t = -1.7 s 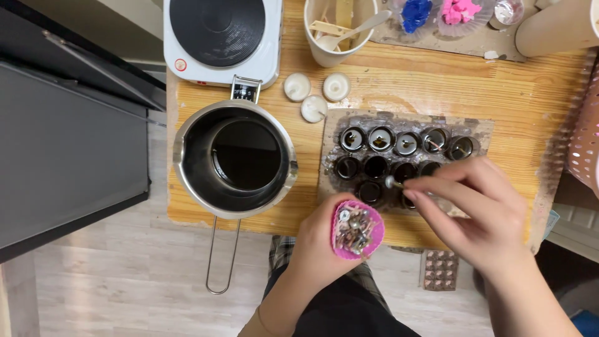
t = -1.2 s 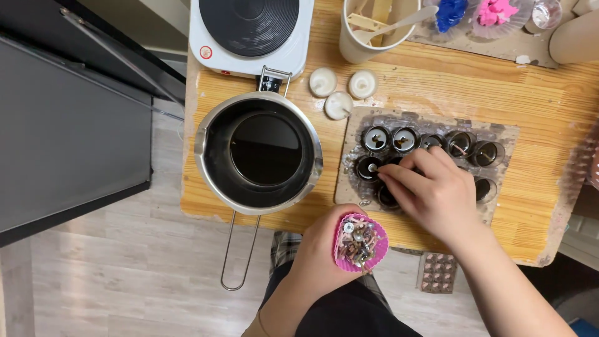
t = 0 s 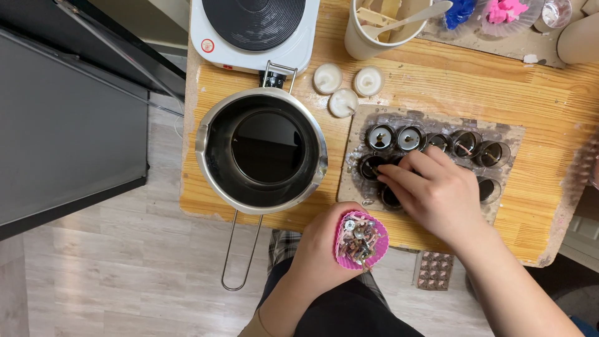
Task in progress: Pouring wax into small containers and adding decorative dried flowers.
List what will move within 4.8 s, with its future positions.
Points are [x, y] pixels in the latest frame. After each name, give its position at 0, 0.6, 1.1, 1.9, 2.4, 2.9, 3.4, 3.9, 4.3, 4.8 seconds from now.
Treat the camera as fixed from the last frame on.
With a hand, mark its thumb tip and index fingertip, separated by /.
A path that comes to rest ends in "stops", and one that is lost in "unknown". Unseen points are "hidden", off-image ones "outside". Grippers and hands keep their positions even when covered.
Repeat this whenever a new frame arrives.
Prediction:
pink silicone cup of wicks: [361, 241] [374, 237] [380, 233] [380, 232] [369, 234] [366, 235] stops
candle wick with metal tab: hidden hidden hidden hidden [411, 181] [399, 169] [399, 171] hidden hidden hidden
left hand: [381, 261]/[363, 211] [395, 257]/[376, 208] [398, 249]/[383, 205] [400, 249]/[382, 203] [388, 253]/[369, 205] [382, 255]/[365, 208] stops
right hand: [384, 179]/[383, 169] [402, 228]/[404, 214] [394, 233]/[393, 217] [392, 232]/[396, 216] [421, 190]/[424, 182] [406, 174]/[406, 167] [405, 175]/[405, 168] [393, 186]/[398, 176] [385, 184]/[384, 174] [386, 186]/[386, 175]

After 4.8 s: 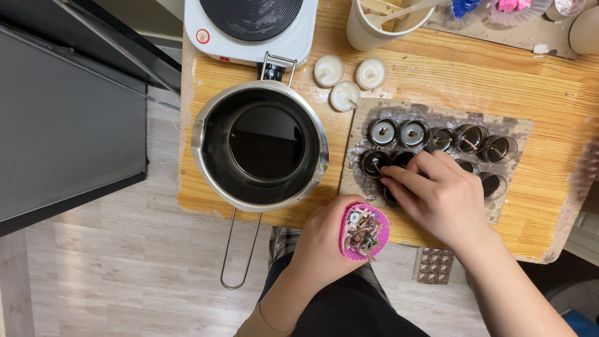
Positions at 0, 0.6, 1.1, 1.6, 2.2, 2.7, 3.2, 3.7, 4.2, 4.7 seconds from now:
pink silicone cup of wicks: [365, 232] [365, 232] [366, 232] [367, 234] [366, 234] [367, 233] [366, 233] [377, 225] [392, 221] [387, 220]
left hand: [382, 251]/[363, 204] [381, 251]/[363, 204] [384, 251]/[364, 204] [385, 252]/[365, 205] [384, 250]/[365, 206] [384, 249]/[365, 205] [383, 251]/[364, 206] [396, 247]/[377, 196] [408, 228]/[392, 192] [407, 238]/[388, 190]
right hand: [387, 181]/[387, 170] [385, 180]/[388, 175] [382, 181]/[385, 173] [382, 181]/[387, 176] [383, 178]/[388, 173] [386, 177]/[389, 168] [379, 176]/[382, 168] [416, 207]/[424, 191] [400, 248]/[408, 228] [431, 240]/[439, 225]

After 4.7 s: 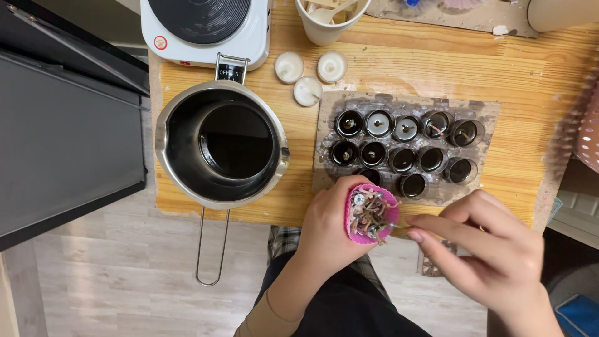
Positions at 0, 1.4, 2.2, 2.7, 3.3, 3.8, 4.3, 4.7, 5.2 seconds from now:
pink silicone cup of wicks: [372, 214] [358, 220] [382, 217] [395, 213] [400, 210] [400, 213] [392, 211] [374, 209] [377, 211]
candle wick with metal tab: [397, 226] [404, 165] stops
candle wick with metal tab: hidden hidden hidden hidden hidden [410, 241] [437, 216] [427, 162] [425, 163]
left hand: [393, 231]/[371, 185] [379, 238]/[358, 192] [406, 236]/[382, 185] [415, 233]/[393, 181] [417, 228]/[397, 180] [419, 231]/[396, 181] [415, 234]/[391, 184] [395, 228]/[370, 180] [396, 231]/[374, 184]
right hand: [413, 232]/[418, 216] [409, 167]/[414, 159] [409, 235]/[418, 212] [417, 234]/[425, 220] [405, 249]/[420, 229] [408, 248]/[420, 233] [446, 220]/[463, 211] [435, 164]/[441, 159] [431, 166]/[437, 160]

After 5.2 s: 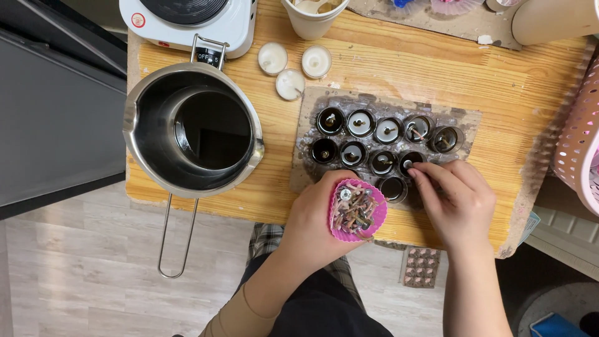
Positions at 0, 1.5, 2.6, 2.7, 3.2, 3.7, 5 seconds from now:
pink silicone cup of wicks: [358, 210] [380, 214] [399, 238] [398, 240] [385, 232] [377, 233] [378, 238]
candle wick with metal tab: hidden [385, 243] [424, 213] [425, 217] [434, 206] [437, 185] [444, 184]
left hand: [376, 231]/[356, 182] [400, 229]/[380, 186] [421, 272]/[415, 209] [419, 272]/[414, 215] [407, 263]/[397, 204] [393, 261]/[382, 204] [394, 266]/[384, 206]
right hand: [415, 169]/[421, 164] [392, 248]/[401, 232] [451, 218]/[444, 209] [443, 219]/[437, 211] [451, 211]/[457, 207] [451, 188]/[456, 192] [458, 190]/[465, 189]

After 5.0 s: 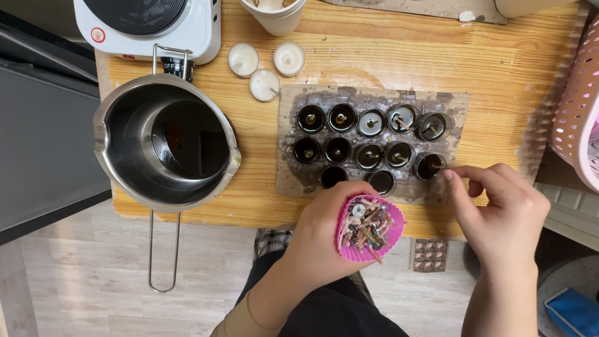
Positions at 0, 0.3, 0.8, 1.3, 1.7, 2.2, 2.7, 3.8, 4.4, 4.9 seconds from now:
pink silicone cup of wicks: [370, 227] [366, 226] [366, 225] [366, 219] [363, 223] [351, 223] [328, 220] [315, 225] [317, 224] [332, 217]
candle wick with metal tab: hidden hidden hidden hidden hidden hidden [364, 229] [354, 180] [352, 179] [334, 176]
left hand: [388, 254]/[373, 195] [386, 249]/[369, 191] [385, 250]/[368, 192] [389, 242]/[362, 186] [384, 239]/[362, 189] [375, 244]/[349, 191] [353, 240]/[325, 190] [337, 247]/[309, 196] [339, 247]/[313, 197] [359, 237]/[325, 187]
right hand: [451, 172]/[458, 170] [461, 168]/[469, 171] [450, 172]/[455, 169] [437, 212]/[447, 201] [373, 240]/[364, 220] [367, 250]/[355, 233] [380, 238]/[387, 223] [362, 180]/[362, 173] [364, 185]/[365, 174] [381, 228]/[389, 212]

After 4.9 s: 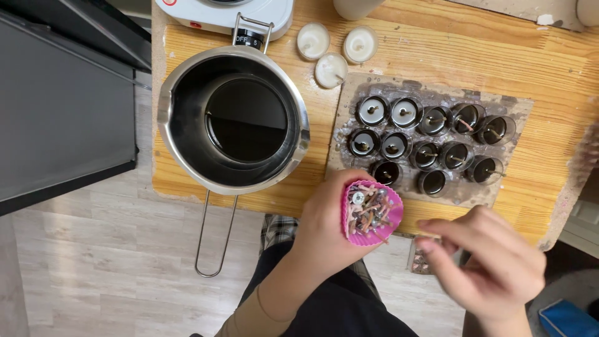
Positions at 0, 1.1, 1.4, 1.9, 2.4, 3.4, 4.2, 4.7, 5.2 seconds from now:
pink silicone cup of wicks: [373, 213] [394, 217] [397, 217] [398, 215] [392, 207] [366, 204] [356, 209] [340, 208] [362, 166]
candle wick with metal tab: hidden [408, 228] [409, 227] [409, 226] [435, 227] [430, 182] [387, 189] hidden hidden
left hand: [397, 235]/[369, 181] [419, 242]/[393, 181] [409, 255]/[397, 189] [401, 232]/[405, 184] [393, 230]/[391, 180] [384, 228]/[365, 172] [378, 230]/[355, 183] [361, 229]/[336, 183] [360, 215]/[336, 147]
right hand: [427, 227]/[439, 212] [413, 226]/[425, 217] [417, 224]/[426, 213] [415, 227]/[421, 217] [446, 230]/[452, 222] [435, 190]/[436, 183] [417, 219]/[415, 203] [361, 206]/[352, 194] [384, 171]/[375, 169]

